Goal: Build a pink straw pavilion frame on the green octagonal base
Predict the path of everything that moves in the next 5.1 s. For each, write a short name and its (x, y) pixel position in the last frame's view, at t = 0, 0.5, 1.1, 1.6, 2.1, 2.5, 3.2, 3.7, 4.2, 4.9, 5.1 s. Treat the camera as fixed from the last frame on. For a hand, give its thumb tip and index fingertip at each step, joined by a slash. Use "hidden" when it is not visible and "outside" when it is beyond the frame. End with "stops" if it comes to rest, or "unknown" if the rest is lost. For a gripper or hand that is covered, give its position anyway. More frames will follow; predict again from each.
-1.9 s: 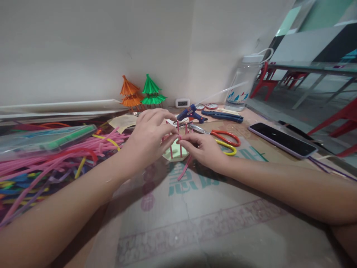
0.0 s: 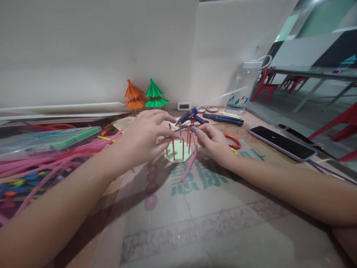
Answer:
long pink straw: (193, 157) (195, 154) (184, 159) (184, 160) (184, 159) (184, 160) (188, 167) (197, 152) (197, 142) (192, 150) (193, 150)
left hand: (173, 136)/(178, 139) (172, 143)/(165, 112) (170, 153)/(169, 137) (170, 151)/(167, 143) (174, 153)/(175, 155) (174, 153)/(175, 155) (175, 157)/(176, 159) (168, 150)/(168, 150) (173, 154)/(176, 157) (175, 150)/(175, 156) (174, 150)/(175, 155)
right hand: (195, 130)/(197, 136) (199, 135)/(198, 137) (184, 152)/(182, 155) (186, 150)/(183, 151) (185, 151)/(181, 152) (185, 151)/(182, 153) (193, 162)/(190, 165) (195, 151)/(194, 150) (197, 142)/(191, 144) (190, 151)/(181, 149) (190, 151)/(181, 151)

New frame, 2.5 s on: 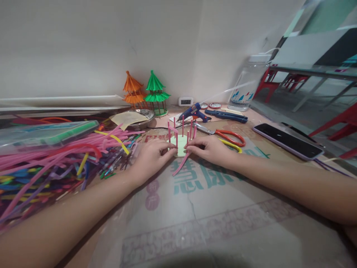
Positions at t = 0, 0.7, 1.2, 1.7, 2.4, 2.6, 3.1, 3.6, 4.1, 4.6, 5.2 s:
green octagonal base with pink posts: (181, 146) (182, 147) (181, 146) (182, 147) (181, 148) (181, 148) (181, 149) (180, 148) (180, 146) (174, 142) (173, 143)
long pink straw: (186, 158) (191, 165) (200, 149) (200, 139) (195, 147) (196, 147) (196, 147) (205, 134) (206, 117) (192, 148) (195, 142)
left hand: (176, 150)/(177, 152) (177, 154)/(178, 156) (170, 146)/(170, 146) (175, 151)/(178, 154) (178, 147)/(177, 153) (176, 147)/(177, 152) (177, 148)/(177, 152) (168, 144)/(167, 150) (172, 151)/(173, 151) (161, 144)/(162, 146) (165, 145)/(164, 143)
right hand: (187, 148)/(184, 150) (196, 159)/(193, 162) (199, 148)/(197, 147) (200, 139)/(194, 140) (193, 149)/(183, 146) (193, 148)/(183, 148) (191, 148)/(183, 147) (198, 137)/(199, 141) (211, 120)/(201, 124) (200, 146)/(192, 149) (191, 144)/(183, 138)

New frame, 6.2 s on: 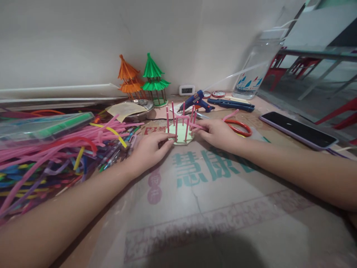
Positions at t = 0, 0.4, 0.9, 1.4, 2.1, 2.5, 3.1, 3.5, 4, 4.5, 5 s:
long pink straw: (201, 127) (201, 129) (204, 125) (200, 137) (200, 136) (200, 137) (200, 163) (214, 172) (227, 133) (228, 139) (226, 137)
left hand: (173, 141)/(176, 139) (173, 141)/(175, 141) (173, 137)/(174, 141) (169, 137)/(170, 136) (171, 143)/(174, 143) (172, 145)/(174, 145) (172, 148)/(176, 149) (176, 156)/(171, 165) (189, 165)/(185, 170) (188, 167)/(182, 174) (191, 170)/(184, 175)
right hand: (194, 130)/(194, 135) (193, 132)/(193, 135) (194, 130)/(193, 136) (189, 141)/(189, 143) (189, 140)/(188, 142) (193, 139)/(192, 141) (201, 155)/(200, 160) (206, 165)/(210, 173) (200, 164)/(194, 159) (199, 165)/(195, 167) (201, 163)/(197, 168)

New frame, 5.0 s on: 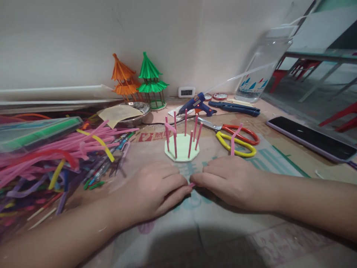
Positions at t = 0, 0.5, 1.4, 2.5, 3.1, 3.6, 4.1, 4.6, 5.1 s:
long pink straw: (233, 149) (233, 149) (183, 124) (189, 124) (188, 126) stops
left hand: (191, 189)/(183, 193) (202, 208)/(204, 168) (172, 132)/(174, 129) (179, 126)/(181, 126) (181, 126)/(181, 127) (182, 126)/(180, 128) (182, 127)/(181, 127) (181, 127)/(179, 128) (176, 127)/(179, 128)
right hand: (203, 181)/(198, 184) (199, 186)/(192, 183) (201, 120)/(191, 123) (202, 121)/(193, 124) (199, 126)/(191, 127) (199, 125)/(197, 127) (201, 126)/(198, 129) (198, 128)/(198, 127) (200, 129)/(198, 129)

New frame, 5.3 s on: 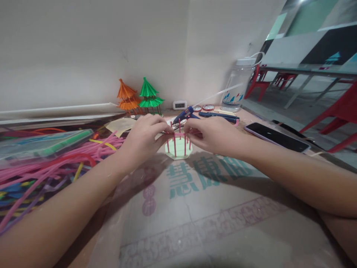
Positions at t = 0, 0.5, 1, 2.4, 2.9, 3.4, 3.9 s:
long pink straw: (180, 134) (180, 134) (179, 134) (181, 99) (168, 88) (184, 103) (207, 118)
red and yellow scissors: (221, 153) (221, 153) (221, 153) (221, 153) (216, 136) (218, 137) (211, 144)
left hand: (171, 133)/(172, 135) (172, 133)/(172, 135) (173, 133)/(171, 135) (152, 99)/(152, 107) (156, 102)/(152, 108) (167, 108)/(163, 118) (180, 131)/(177, 136)
right hand: (188, 134)/(187, 135) (187, 134)/(187, 135) (188, 134)/(187, 135) (224, 116)/(222, 116) (215, 137)/(211, 133) (204, 148)/(190, 134) (202, 160)/(182, 139)

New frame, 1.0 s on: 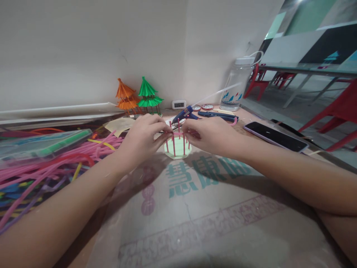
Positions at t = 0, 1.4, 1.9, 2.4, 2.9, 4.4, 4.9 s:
long pink straw: (178, 133) (180, 98) (167, 86) (182, 102) (206, 117) (190, 146) (190, 146)
red and yellow scissors: (219, 152) (219, 152) (215, 136) (216, 136) (209, 143) (220, 136) (216, 144)
left hand: (171, 132)/(170, 135) (150, 98)/(150, 106) (154, 101)/(150, 107) (165, 108)/(161, 118) (178, 130)/(176, 135) (156, 109)/(154, 112) (159, 115)/(158, 107)
right hand: (187, 133)/(186, 134) (223, 115)/(221, 116) (214, 136)/(210, 132) (203, 148)/(189, 133) (200, 159)/(181, 139) (209, 139)/(213, 137) (203, 116)/(205, 122)

